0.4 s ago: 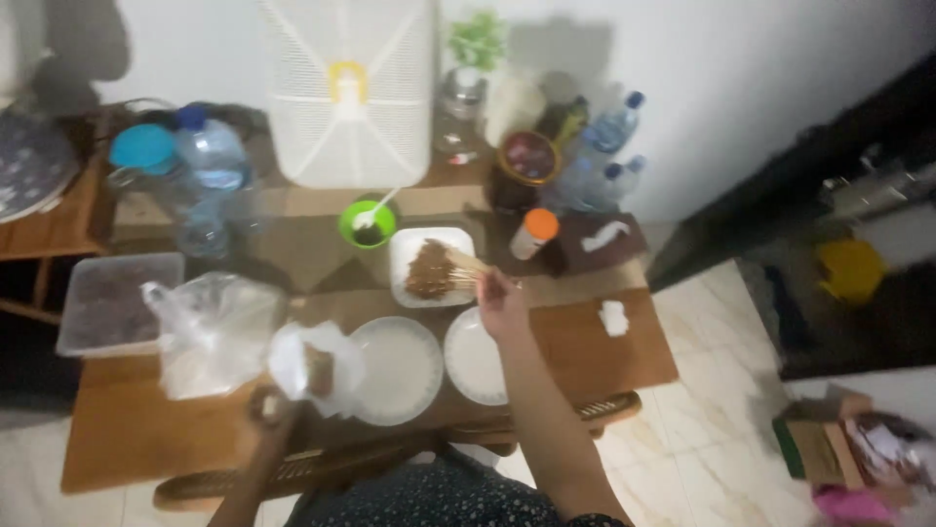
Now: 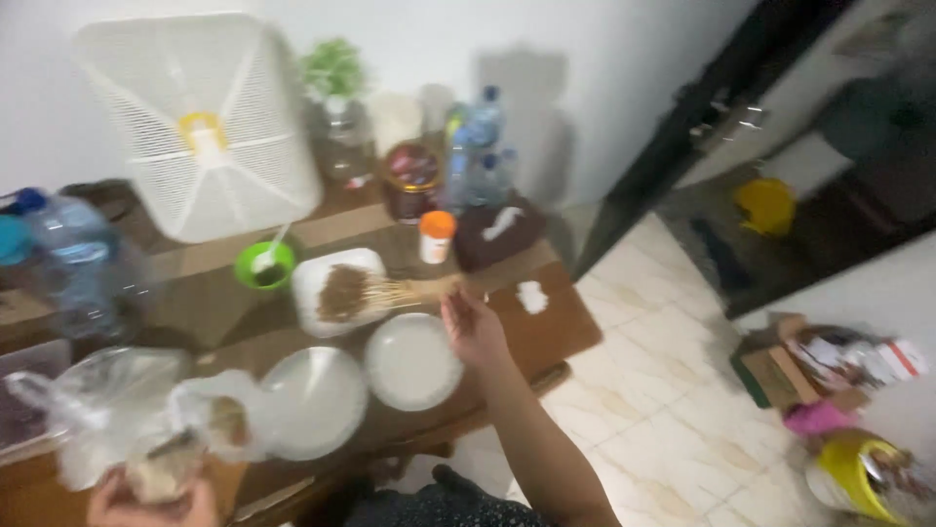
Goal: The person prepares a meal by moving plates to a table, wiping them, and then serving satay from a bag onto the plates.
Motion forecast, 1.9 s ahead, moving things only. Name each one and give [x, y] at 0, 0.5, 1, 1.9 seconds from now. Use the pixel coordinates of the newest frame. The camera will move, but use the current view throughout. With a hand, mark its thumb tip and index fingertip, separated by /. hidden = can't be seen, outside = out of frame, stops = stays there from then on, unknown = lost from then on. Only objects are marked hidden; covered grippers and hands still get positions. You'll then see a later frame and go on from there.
crumpled brown paper wrapper: [164, 470] [669, 414] [845, 479] outside
small brown paper strip: [443, 288] [748, 433] hidden hidden
left hand: [200, 467]/[133, 462] [678, 435]/[658, 384] [842, 496]/[824, 454] outside/[931, 444]
right hand: [463, 293]/[461, 289] [742, 427]/[743, 428] [882, 507]/[879, 505] outside

